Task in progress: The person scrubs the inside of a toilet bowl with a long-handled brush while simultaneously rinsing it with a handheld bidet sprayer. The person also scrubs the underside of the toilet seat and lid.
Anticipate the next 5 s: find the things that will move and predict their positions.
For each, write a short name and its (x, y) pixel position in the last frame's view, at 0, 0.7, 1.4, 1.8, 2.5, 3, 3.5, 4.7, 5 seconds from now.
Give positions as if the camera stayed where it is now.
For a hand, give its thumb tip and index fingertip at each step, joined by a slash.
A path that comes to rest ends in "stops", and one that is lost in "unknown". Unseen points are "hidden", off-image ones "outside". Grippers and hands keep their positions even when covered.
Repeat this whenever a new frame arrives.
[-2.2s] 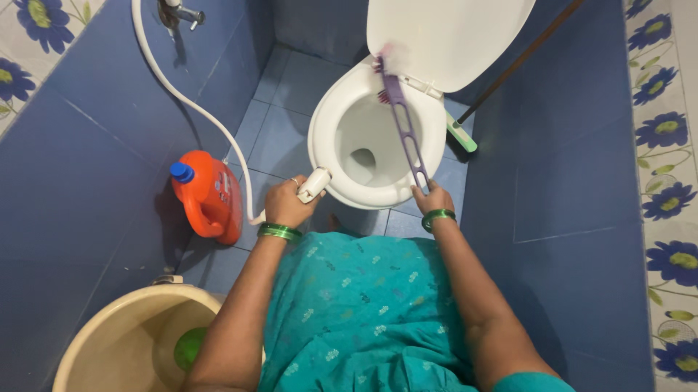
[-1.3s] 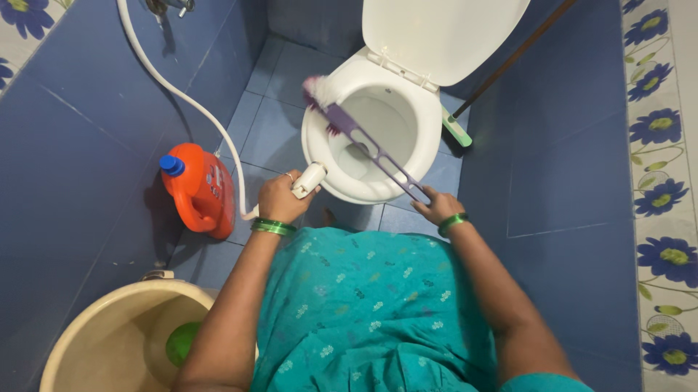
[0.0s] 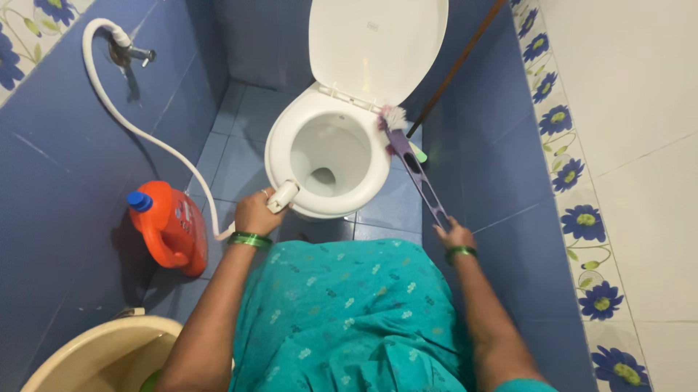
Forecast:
purple long-handled toilet brush: (414, 168) (305, 142) (425, 172) (373, 211) (315, 192) (353, 152) (384, 139) (426, 144) (427, 148)
white handheld bidet sprayer: (281, 197) (282, 200) (281, 197) (282, 201) (263, 204) (268, 215) (287, 224) (361, 163) (382, 180)
left hand: (292, 203)/(279, 198) (293, 206)/(278, 203) (292, 203)/(276, 202) (292, 207)/(277, 205) (274, 212)/(259, 209) (266, 223)/(261, 219) (285, 231)/(282, 227) (358, 169)/(356, 166) (377, 185)/(375, 182)
right hand: (433, 226)/(450, 215) (342, 192)/(354, 179) (442, 228)/(460, 217) (436, 251)/(442, 229) (370, 249)/(380, 229) (376, 216)/(373, 209) (384, 216)/(384, 206) (406, 203)/(404, 191) (408, 203)/(406, 191)

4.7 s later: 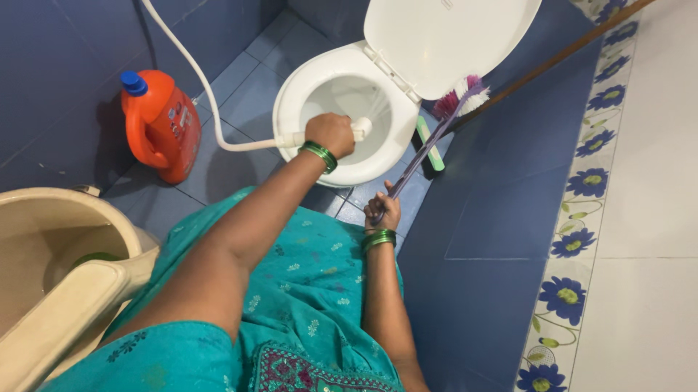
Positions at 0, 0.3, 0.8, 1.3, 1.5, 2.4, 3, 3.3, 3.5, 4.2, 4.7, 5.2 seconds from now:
purple long-handled toilet brush: (428, 145) (427, 149) (426, 150) (419, 155) (412, 154) (267, 159) (310, 154) (417, 195) (425, 221) (412, 230) (392, 178) (398, 167)
white handheld bidet sprayer: (351, 132) (365, 159) (327, 183) (266, 160) (259, 147) (199, 101) (200, 103) (207, 108) (213, 111) (218, 119) (211, 116) (292, 152)
left hand: (345, 136)/(346, 133) (357, 161)/(357, 158) (323, 183)/(322, 183) (260, 165)/(262, 162) (253, 154)/(252, 148) (206, 113)/(192, 108) (209, 115)/(193, 110) (215, 120)/(201, 114) (219, 124)/(204, 116) (224, 131)/(212, 123) (219, 130)/(206, 120) (282, 165)/(287, 149)
right hand: (380, 194)/(386, 183) (383, 195)/(387, 183) (382, 197)/(388, 185) (380, 201)/(384, 190) (374, 204)/(377, 190) (294, 243)/(298, 213) (329, 256)/(350, 217) (406, 287)/(435, 265) (416, 300)/(445, 282) (420, 313)/(443, 287) (402, 284)/(422, 255) (377, 278)/(389, 253)

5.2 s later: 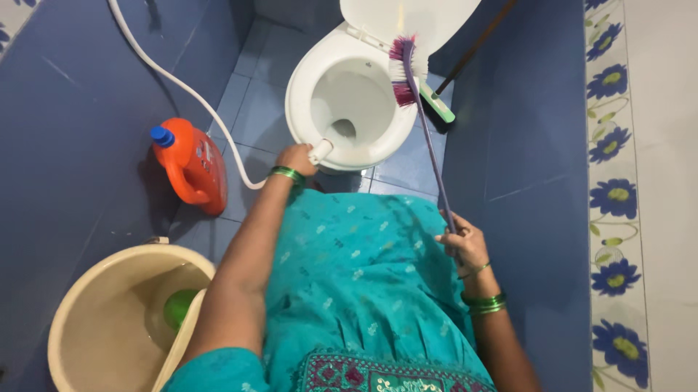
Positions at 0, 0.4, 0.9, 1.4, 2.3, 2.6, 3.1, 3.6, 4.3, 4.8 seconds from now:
purple long-handled toilet brush: (425, 133) (427, 117) (462, 149) (516, 203) (466, 178) (488, 102) (492, 53) (425, 109) (402, 114) (377, 112)
white handheld bidet sprayer: (318, 152) (344, 148) (346, 149) (368, 111) (375, 28) (294, 61) (219, 140) (255, 140) (276, 146) (266, 140)
white toilet seat: (351, 101) (351, 101) (351, 101) (364, 82) (383, 65) outside stops
left hand: (314, 167)/(312, 151) (337, 157)/(339, 153) (338, 155)/(337, 154) (354, 123)/(354, 119) (364, 49)/(364, 40) (303, 84)/(288, 67) (240, 150)/(224, 144) (276, 143)/(258, 142) (290, 148)/(270, 151) (275, 145)/(259, 146)
right hand: (440, 238)/(441, 213) (449, 223)/(445, 199) (482, 244)/(479, 220) (555, 307)/(570, 273) (505, 274)/(518, 241) (511, 207)/(525, 176) (479, 133)/(484, 119) (395, 188)/(401, 177) (386, 185)/(396, 172) (377, 190)/(390, 175)

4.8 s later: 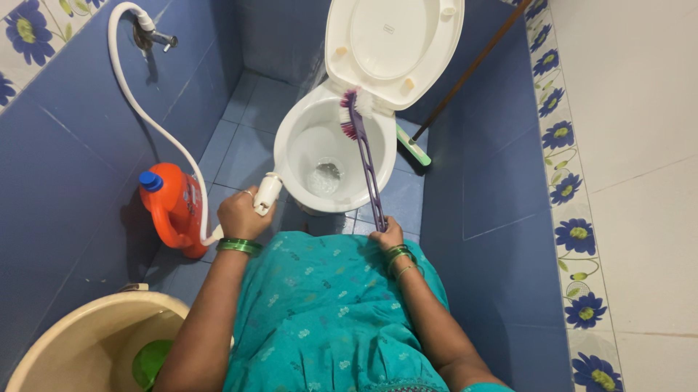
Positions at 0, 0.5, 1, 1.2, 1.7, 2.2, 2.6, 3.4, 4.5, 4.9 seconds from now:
purple long-handled toilet brush: (366, 161) (372, 163) (390, 156) (404, 152) (408, 140) (421, 109) (428, 105) (428, 111) (379, 146) (350, 111)
white handheld bidet sprayer: (266, 194) (278, 200) (289, 213) (276, 210) (254, 201) (259, 203) stops
left hand: (275, 198)/(259, 200) (287, 203)/(271, 205) (294, 216)/(287, 208) (285, 214)/(274, 205) (266, 203)/(251, 199) (269, 206)/(255, 202) stops
right hand: (369, 234)/(380, 218) (372, 233)/(383, 216) (376, 227)/(393, 209) (386, 215)/(409, 201) (384, 204)/(408, 189) (389, 170)/(418, 156) (406, 167)/(426, 151) (405, 168)/(423, 164) (355, 199)/(374, 195) (363, 167)/(374, 156)

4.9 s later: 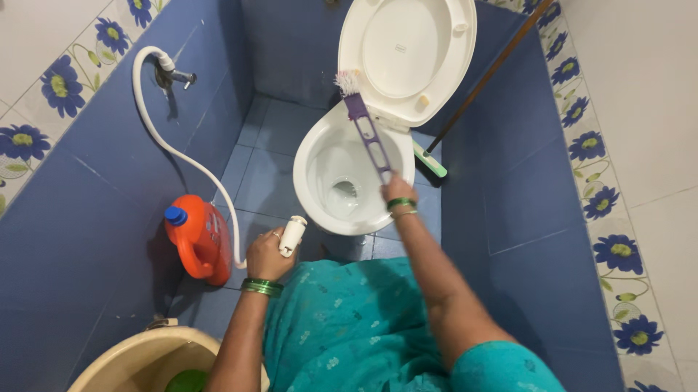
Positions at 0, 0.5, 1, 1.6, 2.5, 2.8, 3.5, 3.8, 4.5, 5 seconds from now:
purple long-handled toilet brush: (368, 131) (434, 160) (388, 129) (392, 93) (403, 71) (410, 85) (467, 22) (455, 85) (390, 52) (426, 35)
white handheld bidet sprayer: (291, 236) (294, 236) (295, 236) (298, 238) (302, 240) (301, 240) (303, 240) (302, 242) (263, 225) (273, 225)
left hand: (297, 240)/(286, 234) (301, 239)/(289, 236) (301, 240)/(289, 236) (301, 243)/(293, 235) (305, 247)/(297, 237) (302, 248)/(296, 239) (304, 247)/(298, 237) (307, 248)/(298, 238) (277, 227)/(266, 219) (289, 226)/(279, 221)
right hand: (384, 186)/(394, 174) (453, 216)/(471, 197) (419, 182)/(432, 167) (443, 126)/(447, 103) (438, 125)/(451, 101) (456, 133)/(465, 109) (478, 91)/(503, 76) (441, 149)/(462, 146) (418, 108)/(431, 89) (450, 97)/(469, 79)

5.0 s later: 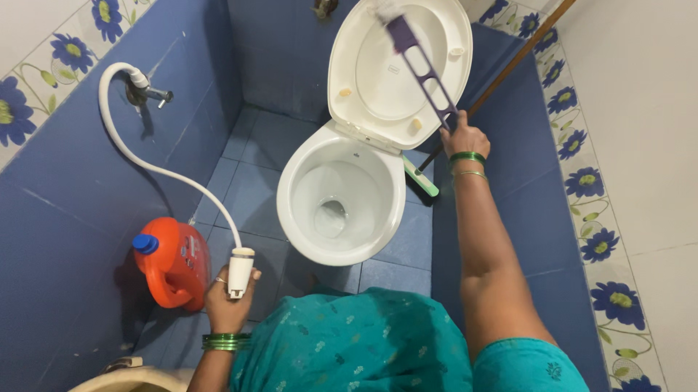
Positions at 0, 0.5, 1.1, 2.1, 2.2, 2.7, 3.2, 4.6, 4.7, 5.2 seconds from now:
purple long-handled toilet brush: (418, 65) (452, 164) (428, 236) (403, 200) (401, 215) (394, 231) (398, 221) (372, 257) (385, 255) (411, 275)
white handheld bidet sprayer: (240, 272) (243, 277) (253, 280) (262, 281) (262, 280) (264, 280) (263, 282) (265, 280) stops
left hand: (257, 274)/(247, 267) (263, 278)/(250, 280) (272, 282)/(251, 286) (279, 286)/(258, 283) stops
right hand: (441, 132)/(462, 114) (461, 233)/(481, 221) (477, 295)/(487, 274) (447, 240)/(457, 218) (445, 247)/(454, 229) (442, 250)/(448, 231) (439, 245)/(448, 226) (425, 292)/(435, 279) (434, 299)/(446, 282) (495, 315)/(487, 284)

